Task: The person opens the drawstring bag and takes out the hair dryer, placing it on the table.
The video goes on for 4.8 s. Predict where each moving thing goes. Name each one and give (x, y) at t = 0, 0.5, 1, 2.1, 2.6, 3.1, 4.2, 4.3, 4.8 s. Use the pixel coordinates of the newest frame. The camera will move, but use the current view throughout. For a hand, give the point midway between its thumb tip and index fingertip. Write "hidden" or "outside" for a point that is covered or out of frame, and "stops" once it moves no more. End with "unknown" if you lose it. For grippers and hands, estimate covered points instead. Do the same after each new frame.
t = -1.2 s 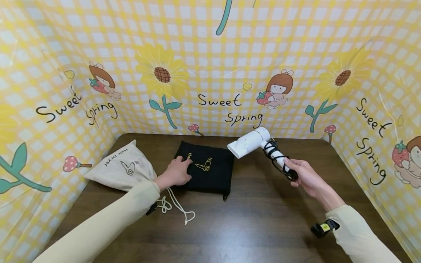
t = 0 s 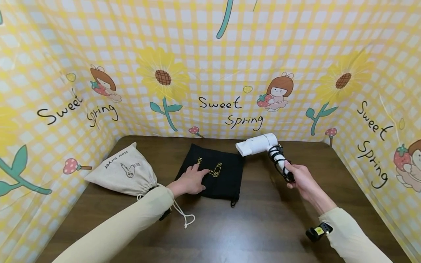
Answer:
white hair dryer with black cord: (273, 149) (278, 149) (285, 151) (297, 152) (301, 153) stops
black drawstring bag: (212, 172) (221, 172) (229, 172) (247, 173) (253, 174) stops
left hand: (201, 179) (207, 178) (214, 178) (231, 178) (237, 177) stops
right hand: (274, 165) (278, 165) (283, 167) (294, 167) (298, 168) (299, 168) (297, 173) stops

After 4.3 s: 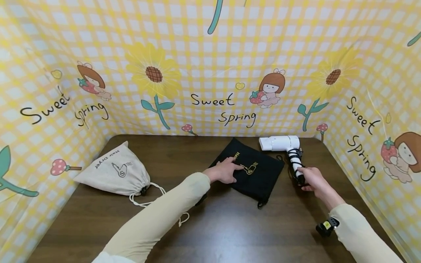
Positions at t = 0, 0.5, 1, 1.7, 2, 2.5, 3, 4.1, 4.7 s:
left hand: (233, 173) (233, 173) (233, 173) (233, 172) (233, 172) (224, 172) (194, 185) (138, 191) (129, 190)
right hand: (289, 169) (289, 170) (290, 170) (292, 170) (298, 163) (273, 161) (261, 165) (258, 165) (257, 165)

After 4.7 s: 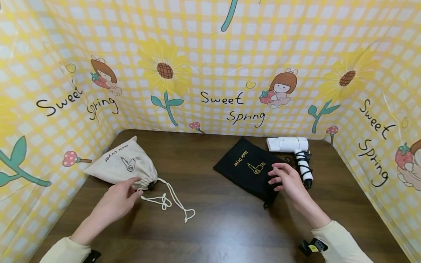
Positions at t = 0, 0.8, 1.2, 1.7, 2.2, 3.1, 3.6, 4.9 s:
beige drawstring bag: (124, 164) (124, 164) (124, 164) (123, 163) (124, 163) (125, 164) (127, 164) (133, 166)
left hand: (137, 184) (138, 184) (139, 185) (138, 184) (138, 184) (142, 185) (144, 186) (151, 188)

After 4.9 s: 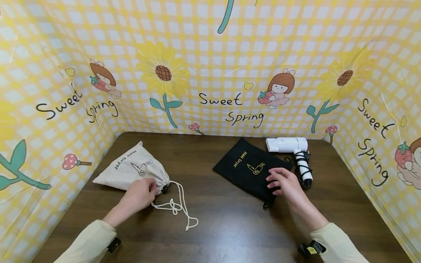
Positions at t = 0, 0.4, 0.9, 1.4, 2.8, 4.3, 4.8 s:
beige drawstring bag: (132, 168) (134, 169) (139, 170) (144, 170) (163, 171) stops
left hand: (151, 190) (153, 190) (156, 192) (160, 193) (175, 197) (173, 196) (172, 193)
right hand: (262, 171) (261, 171) (259, 171) (257, 171) (245, 170) (198, 178) (188, 185)

